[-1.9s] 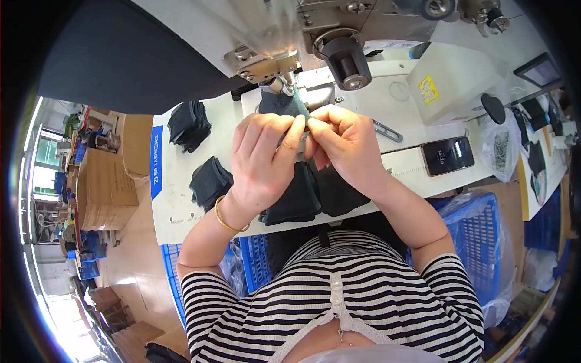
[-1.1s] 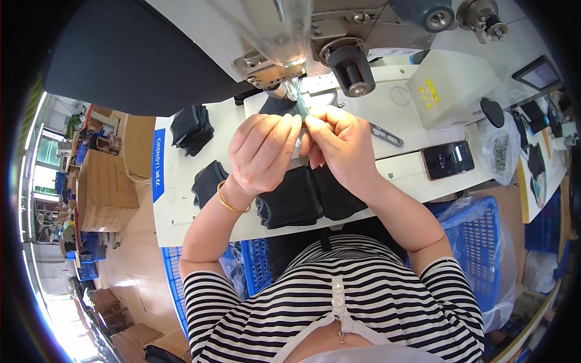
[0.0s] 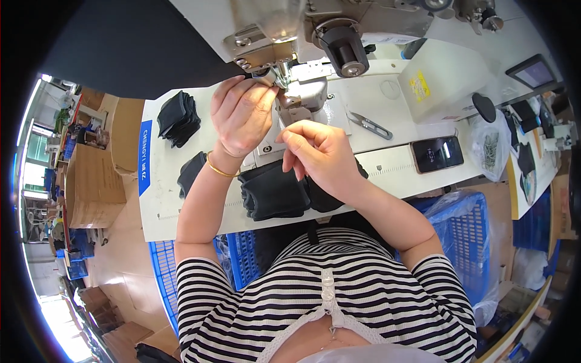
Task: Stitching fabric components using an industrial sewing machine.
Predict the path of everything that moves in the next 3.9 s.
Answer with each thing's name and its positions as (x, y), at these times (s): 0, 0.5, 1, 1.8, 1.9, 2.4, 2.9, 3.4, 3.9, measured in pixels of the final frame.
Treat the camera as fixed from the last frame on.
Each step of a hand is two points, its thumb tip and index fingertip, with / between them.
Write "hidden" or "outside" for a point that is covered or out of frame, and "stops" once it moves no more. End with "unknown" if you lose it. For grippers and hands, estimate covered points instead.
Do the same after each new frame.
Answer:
dark green fabric piece: (269, 82) (269, 81) (238, 99) (198, 177) stops
dark green fabric piece: (274, 190) (274, 190) (274, 190) (287, 197) (290, 194) (287, 188) (283, 178) (295, 175) (291, 165)
black lining piece: (327, 195) (327, 195) (327, 195) (300, 180) (303, 179) (314, 176) (309, 189) (315, 179) hidden
left hand: (269, 93)/(273, 86) (268, 97)/(276, 90) (231, 114)/(235, 95) (290, 168)/(285, 158) (288, 170)/(285, 164) (280, 169)/(277, 167) (291, 170)/(287, 165) (297, 160)/(295, 150) (288, 145)/(287, 135)
right hand: (286, 135)/(278, 145) (281, 161)/(275, 169) (334, 160)/(351, 132) (340, 154)/(350, 136) (344, 155)/(353, 137) (353, 148)/(357, 142) (317, 167)/(313, 159) (316, 164)/(316, 156) (313, 155)/(309, 144)

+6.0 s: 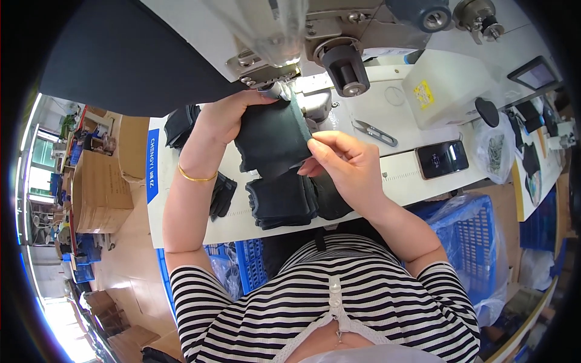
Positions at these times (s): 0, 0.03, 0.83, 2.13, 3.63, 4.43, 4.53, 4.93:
dark green fabric piece: (273, 137) (273, 137) (280, 126) (269, 113) (277, 95) (213, 147) (211, 180) (202, 182)
dark green fabric piece: (281, 198) (281, 198) (281, 198) (281, 198) (281, 198) (281, 198) (281, 198) (299, 200)
black lining piece: (331, 198) (331, 198) (331, 198) (331, 198) (331, 198) (331, 198) (331, 198) (314, 187)
left hand: (271, 97)/(272, 85) (269, 97)/(271, 84) (292, 138)/(283, 117) (284, 141)/(296, 131) (277, 111)/(279, 98) (208, 165)/(206, 148) (205, 190)/(202, 173) (298, 180)/(292, 165)
right hand: (313, 145)/(304, 141) (312, 144)/(304, 139) (302, 128)/(295, 127) (309, 134)/(303, 142) (301, 141)/(292, 147) (340, 169)/(353, 140) (340, 169)/(350, 140) (350, 162)/(348, 145)

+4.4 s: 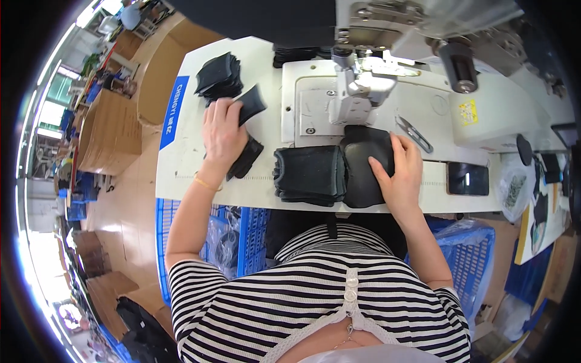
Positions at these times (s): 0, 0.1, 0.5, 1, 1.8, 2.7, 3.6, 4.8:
dark green fabric piece: (249, 104) (237, 138) (229, 138) stops
dark green fabric piece: (309, 172) (309, 172) (326, 180) (317, 173) (341, 165) (340, 153) (331, 134) (329, 112)
black lining piece: (365, 168) (365, 168) (358, 171) (374, 166) (396, 182) hidden hidden hidden
left hand: (237, 122)/(240, 104) (226, 148)/(229, 129) (329, 160)/(327, 143) (318, 157)/(323, 150) (355, 148)/(354, 136) (344, 129)/(344, 121) (341, 92)/(342, 88) (335, 72)/(335, 60)
right hand: (373, 160)/(394, 135) (374, 160)/(392, 134) (386, 156)/(389, 139) (401, 144)/(403, 135) (369, 156)/(369, 145) (372, 158)/(371, 145) (365, 138)/(360, 131) (369, 119)/(360, 116)

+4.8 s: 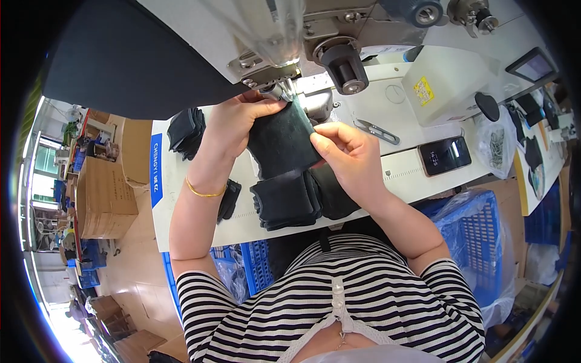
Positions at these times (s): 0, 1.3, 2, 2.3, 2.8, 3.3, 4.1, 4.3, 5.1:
dark green fabric piece: (281, 141) (284, 128) (280, 111) (275, 113) (278, 114) (280, 107) (280, 98) (280, 96) (210, 187)
left hand: (276, 102)/(275, 90) (292, 136)/(279, 109) (290, 130)/(290, 123) (289, 149)/(299, 129) (287, 148)/(295, 129) (278, 133)/(286, 115) unknown
right hand: (315, 137)/(308, 136) (304, 128)/(297, 125) (313, 128)/(305, 131) (314, 128)/(304, 134) (309, 129)/(305, 138) (302, 121)/(294, 128) (298, 140)/(292, 149) (300, 152)/(296, 156) (341, 169)/(351, 144)

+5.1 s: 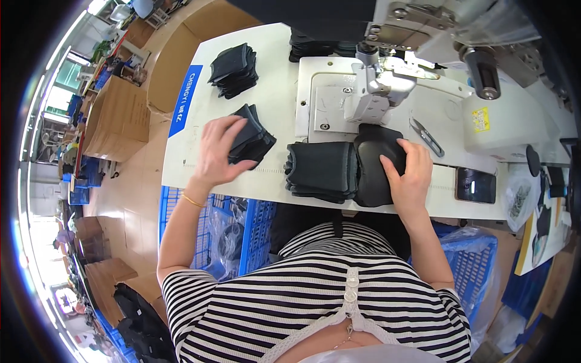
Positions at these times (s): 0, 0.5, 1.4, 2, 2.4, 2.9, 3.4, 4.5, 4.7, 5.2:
dark green fabric piece: (320, 168) (335, 174) (353, 168) (358, 166) (353, 145) (353, 123) (354, 113) (345, 102) (345, 97) (356, 91)
black lining piece: (375, 167) (377, 168) (416, 182) (410, 180) hidden hidden hidden hidden hidden hidden
left hand: (250, 159)/(245, 121) (338, 152)/(339, 144) (365, 150)/(359, 139) (366, 144)/(368, 134) (354, 110)/(353, 102) (359, 82)/(359, 78) (360, 71)/(358, 67) (349, 60)/(353, 45) (344, 52)/(349, 36) (342, 66)/(340, 53)
right hand: (384, 159)/(402, 139) (405, 154)/(408, 148) (382, 157)/(383, 148) (381, 152)/(382, 145) (381, 158)/(378, 148) (386, 130)/(375, 129) (389, 118)/(375, 120) (382, 116)/(369, 112) (384, 109)/(370, 104) (382, 100)/(370, 96)

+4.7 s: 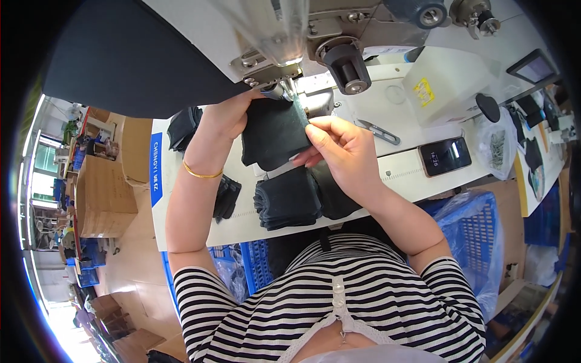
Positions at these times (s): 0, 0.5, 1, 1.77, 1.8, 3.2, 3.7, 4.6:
dark green fabric piece: (274, 132) (282, 123) (283, 110) (283, 110) (284, 111) (279, 94) (278, 111) (206, 183)
dark green fabric piece: (287, 196) (287, 196) (287, 196) (287, 196) (287, 196) (287, 196) (287, 196) (300, 200)
black lining piece: (335, 195) (335, 195) (335, 195) (335, 195) (335, 195) (335, 195) (335, 195) (323, 182)
left hand: (266, 88)/(266, 71) (270, 101)/(264, 90) (290, 136)/(290, 127) (287, 141)/(299, 130) (286, 139)/(298, 128) (279, 110)/(282, 100) (275, 113)/(272, 98) (302, 184)/(294, 167)
right hand: (310, 129)/(300, 129) (308, 122)/(298, 121) (313, 131)/(307, 129) (310, 130)/(308, 141) (310, 131)/(309, 142) (301, 136)/(293, 145) (321, 154)/(326, 140) (347, 166)/(357, 147)

